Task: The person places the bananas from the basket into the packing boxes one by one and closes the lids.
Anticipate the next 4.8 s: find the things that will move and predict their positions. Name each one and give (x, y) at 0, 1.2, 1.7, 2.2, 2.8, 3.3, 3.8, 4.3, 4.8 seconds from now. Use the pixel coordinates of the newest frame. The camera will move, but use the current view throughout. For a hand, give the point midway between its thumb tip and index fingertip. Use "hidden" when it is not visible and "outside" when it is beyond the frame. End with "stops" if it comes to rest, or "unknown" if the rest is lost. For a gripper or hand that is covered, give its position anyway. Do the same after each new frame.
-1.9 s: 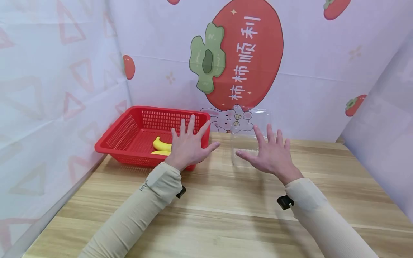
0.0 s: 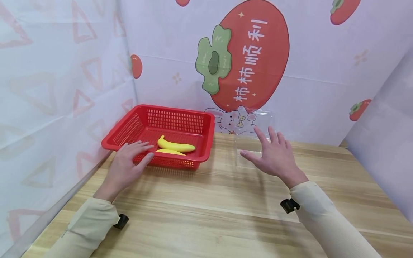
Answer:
right hand: (249, 141) (225, 132) (204, 128) (189, 131) (176, 132) (169, 133) (170, 139) (169, 148) (170, 151)

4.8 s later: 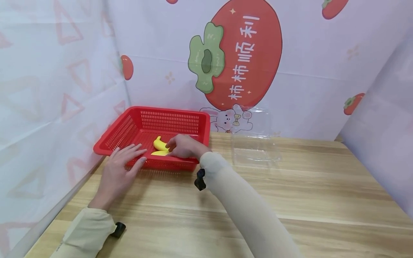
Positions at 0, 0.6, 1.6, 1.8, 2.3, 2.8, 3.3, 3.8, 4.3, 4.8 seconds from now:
yellow banana: (162, 153) (162, 153) (163, 149) (162, 142) (165, 130) (169, 126) (174, 124) (179, 125) (190, 123) (213, 123)
right hand: (165, 153) (168, 155) (168, 152) (167, 145) (170, 131) (176, 128) (181, 128) (185, 129) (197, 127) (218, 126)

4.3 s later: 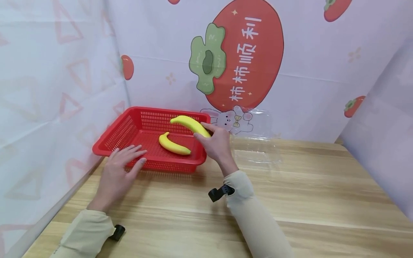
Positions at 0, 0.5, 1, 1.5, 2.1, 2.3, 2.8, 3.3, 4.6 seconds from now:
yellow banana: (192, 124) (215, 124) (234, 126) (247, 127) (256, 128) (256, 129) (256, 132) (254, 137) (251, 145)
right hand: (197, 128) (219, 127) (239, 129) (251, 130) (262, 131) (262, 132) (261, 135) (260, 139) (255, 149)

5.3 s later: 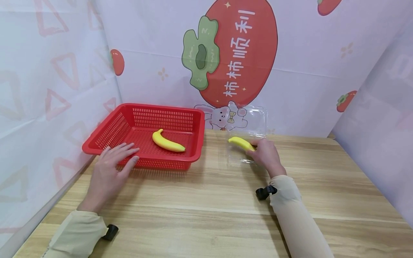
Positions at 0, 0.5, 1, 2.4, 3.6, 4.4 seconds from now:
yellow banana: (245, 145) (246, 148) (249, 152) stops
right hand: (248, 151) (249, 153) (251, 142) (249, 133) (243, 133) (218, 130)

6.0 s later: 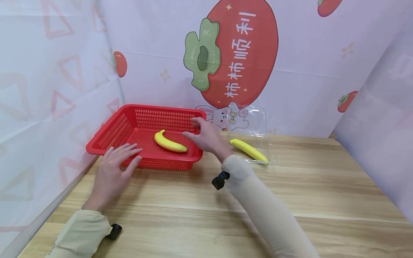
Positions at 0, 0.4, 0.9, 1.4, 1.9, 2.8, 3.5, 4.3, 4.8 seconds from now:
right hand: (187, 127) (183, 124) (174, 128) (172, 130) (169, 133) (164, 137) (167, 144) (170, 154) (173, 154)

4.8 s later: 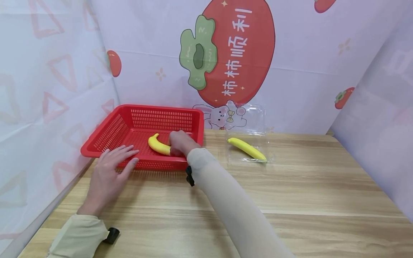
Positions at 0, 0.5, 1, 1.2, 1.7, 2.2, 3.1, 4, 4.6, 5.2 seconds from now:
yellow banana: (163, 148) (162, 146) (160, 136) (159, 132) (159, 131) (159, 127) (173, 121) (194, 123) (201, 123) (214, 125)
right hand: (170, 155) (166, 152) (162, 140) (162, 136) (161, 132) (162, 127) (178, 122) (199, 126) (207, 126) (221, 128)

